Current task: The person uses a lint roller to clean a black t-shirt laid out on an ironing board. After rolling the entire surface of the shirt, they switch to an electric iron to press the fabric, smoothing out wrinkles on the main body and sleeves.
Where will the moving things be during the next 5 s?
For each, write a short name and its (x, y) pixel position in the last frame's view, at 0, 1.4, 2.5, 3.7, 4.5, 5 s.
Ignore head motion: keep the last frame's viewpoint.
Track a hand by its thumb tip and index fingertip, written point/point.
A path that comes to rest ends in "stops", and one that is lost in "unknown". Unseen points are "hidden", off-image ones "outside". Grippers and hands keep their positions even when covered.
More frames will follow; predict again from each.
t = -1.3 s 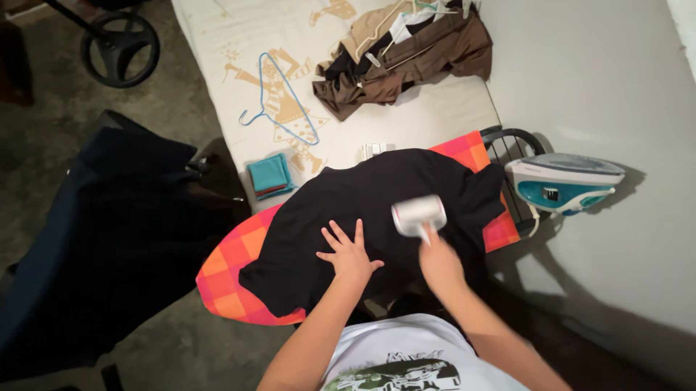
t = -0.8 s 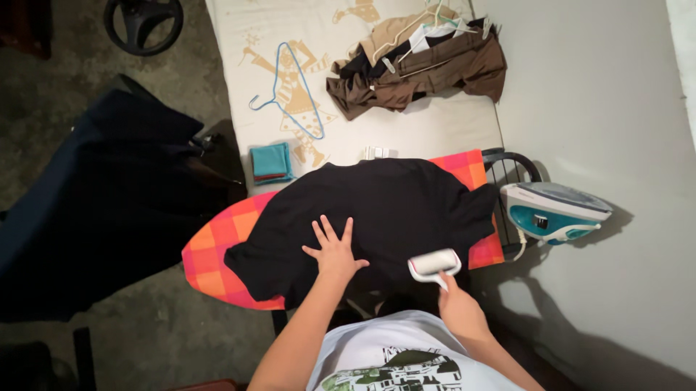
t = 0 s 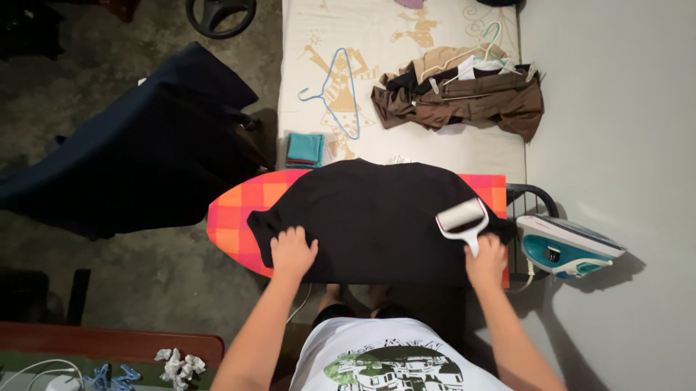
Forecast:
white lint roller: (464, 222) (439, 244) (407, 215) (364, 191) (367, 253) (371, 257)
black t-shirt: (375, 223) (389, 229) (389, 229) (405, 234) stops
left hand: (314, 242)/(299, 236) (389, 258)/(393, 231) (369, 186)/(378, 171) (319, 219)/(313, 221) stops
right hand: (467, 247)/(479, 240) (439, 260)/(438, 241) (408, 231)/(408, 216) (365, 216)/(370, 202) (368, 260)/(370, 248) (371, 272)/(370, 256)

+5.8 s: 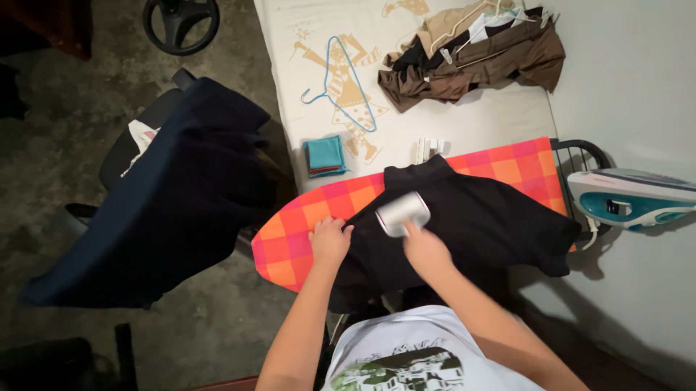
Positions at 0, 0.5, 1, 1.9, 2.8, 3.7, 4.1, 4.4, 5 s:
white lint roller: (405, 216) (417, 194) (536, 239) (573, 214) (531, 183) (531, 183) (521, 191) (511, 154) (371, 121)
black t-shirt: (451, 230) (424, 243) (424, 243) (448, 236) (416, 222) stops
orange and pink checked ironing board: (415, 213) (415, 213) (415, 213) (415, 213) (394, 223) (403, 223) (396, 214) stops
left hand: (351, 228)/(342, 226) (393, 241)/(387, 215) (397, 238)/(382, 208) (405, 200)/(398, 199) (381, 183)/(356, 173) (397, 183)/(375, 168) (369, 218)/(358, 197) (360, 235)/(353, 224) (350, 145)/(348, 139)
right hand: (408, 239)/(405, 221) (420, 206)/(418, 199) (521, 250)/(522, 245) (551, 231)/(563, 207) (510, 162)/(518, 164) (531, 165)/(544, 166) (516, 213)/(528, 203) (500, 176)/(510, 166) (371, 134)/(376, 136)

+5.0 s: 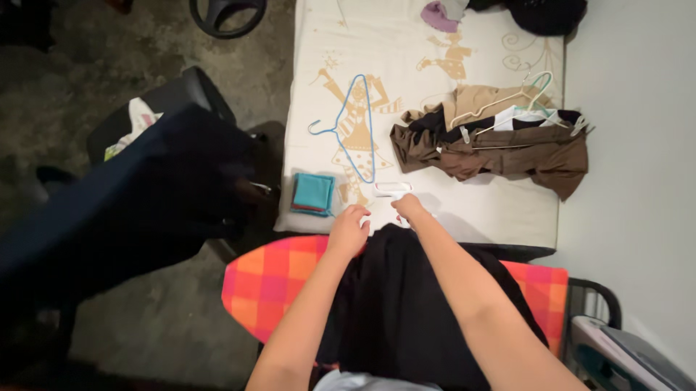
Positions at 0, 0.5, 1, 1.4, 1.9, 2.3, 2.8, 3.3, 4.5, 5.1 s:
white lint roller: (394, 193) (389, 179) stops
teal and white electric iron: (620, 358) (620, 358) (620, 358) (589, 316) (641, 356) outside outside outside outside outside
left hand: (367, 223)/(367, 216) (371, 212)/(373, 207) (443, 261)/(448, 260) (518, 325)/(522, 322) (608, 388)/(630, 373) outside outside outside outside outside/(691, 380)
right hand: (389, 203)/(393, 205) (394, 203)/(395, 199) (473, 284)/(467, 278) (558, 335)/(576, 333) (649, 369)/(658, 350) outside/(676, 365) (638, 386)/(647, 349) outside/(642, 351) outside/(641, 357) outside/(641, 357)

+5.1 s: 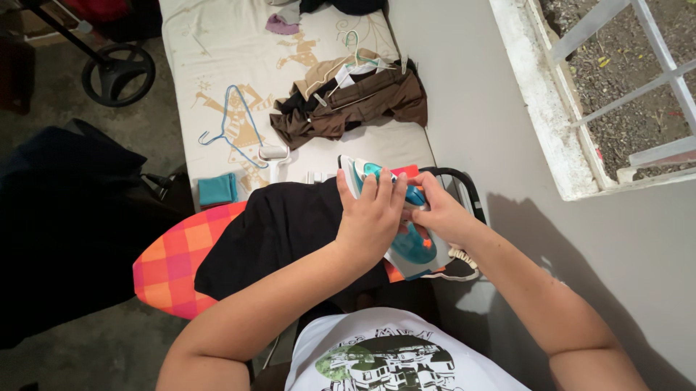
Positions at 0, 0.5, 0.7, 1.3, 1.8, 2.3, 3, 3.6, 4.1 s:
black t-shirt: (286, 239) (286, 239) (286, 239) (286, 239) (286, 239) (286, 239) (286, 244) (244, 244) (276, 229)
teal and white electric iron: (396, 215) (400, 217) (404, 219) (407, 217) (429, 216) (465, 201) (468, 206) stops
left hand: (401, 220)/(400, 175) (405, 231)/(405, 178) (408, 224)/(407, 180) (410, 218)/(411, 178) (401, 232)/(396, 180) (382, 258)/(375, 221) (248, 286)/(226, 295) (190, 261)/(194, 253) (220, 213)/(225, 221)
right hand: (408, 213)/(404, 187) (414, 217)/(407, 190) (412, 218)/(409, 192) (419, 219)/(415, 193) (432, 221)/(438, 196) (460, 222)/(478, 207) (399, 269)/(398, 267) (398, 208)/(392, 203) (377, 169)/(364, 176)

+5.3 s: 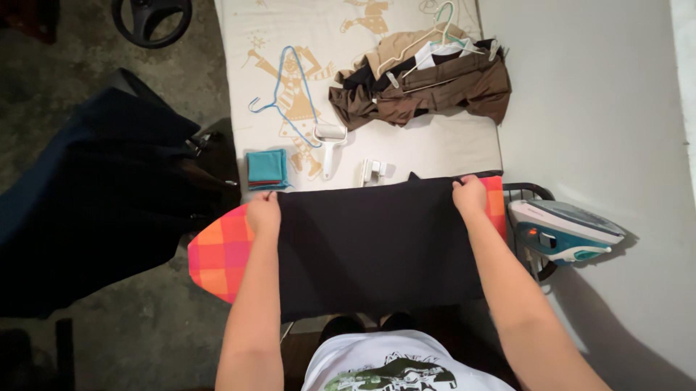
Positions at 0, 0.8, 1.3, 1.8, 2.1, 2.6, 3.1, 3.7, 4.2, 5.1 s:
teal and white electric iron: (563, 232) (563, 232) (563, 232) (563, 232) (563, 232) (563, 232) (563, 232) (563, 232) (561, 235) (426, 234)
left hand: (274, 192)/(269, 196) (281, 288)/(272, 297) (275, 206)/(273, 186) (285, 262)/(270, 259) (298, 277)/(291, 267) (300, 269)/(283, 245) (303, 217)/(290, 195) (325, 276)/(307, 249) (457, 303)/(462, 271) (322, 269)/(312, 247)
right hand: (454, 179)/(464, 178) (471, 261)/(479, 263) (458, 193)/(455, 186) (468, 243)/(482, 234) (460, 251)/(470, 232) (450, 252)/(469, 226) (424, 211)/(438, 187) (463, 267)/(480, 242) (543, 251)/(560, 242) (419, 222)/(427, 200)

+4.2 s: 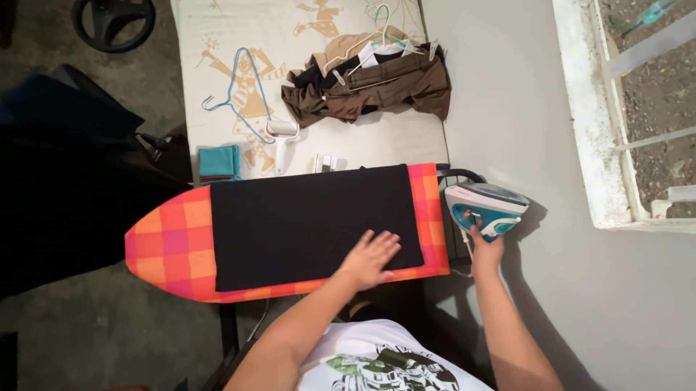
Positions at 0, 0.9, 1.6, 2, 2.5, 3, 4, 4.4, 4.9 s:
teal and white electric iron: (486, 210) (336, 207) (350, 233) (357, 277) (339, 217) (364, 253) (382, 248) (378, 184) (353, 227)
left hand: (390, 277)/(395, 247) (261, 249)/(250, 228) (260, 247)/(251, 225) (278, 252)/(268, 227) (331, 264)/(317, 221) (333, 255)/(331, 221) (342, 245)/(336, 209) (332, 254)/(322, 219) (227, 260)/(201, 251)
right hand: (472, 226)/(489, 218) (346, 197)/(354, 177) (363, 245)/(356, 221) (370, 279)/(375, 250) (357, 217)/(362, 195) (379, 255)/(385, 232) (396, 247)/(407, 227) (382, 172)/(395, 161) (367, 240)/(361, 216)

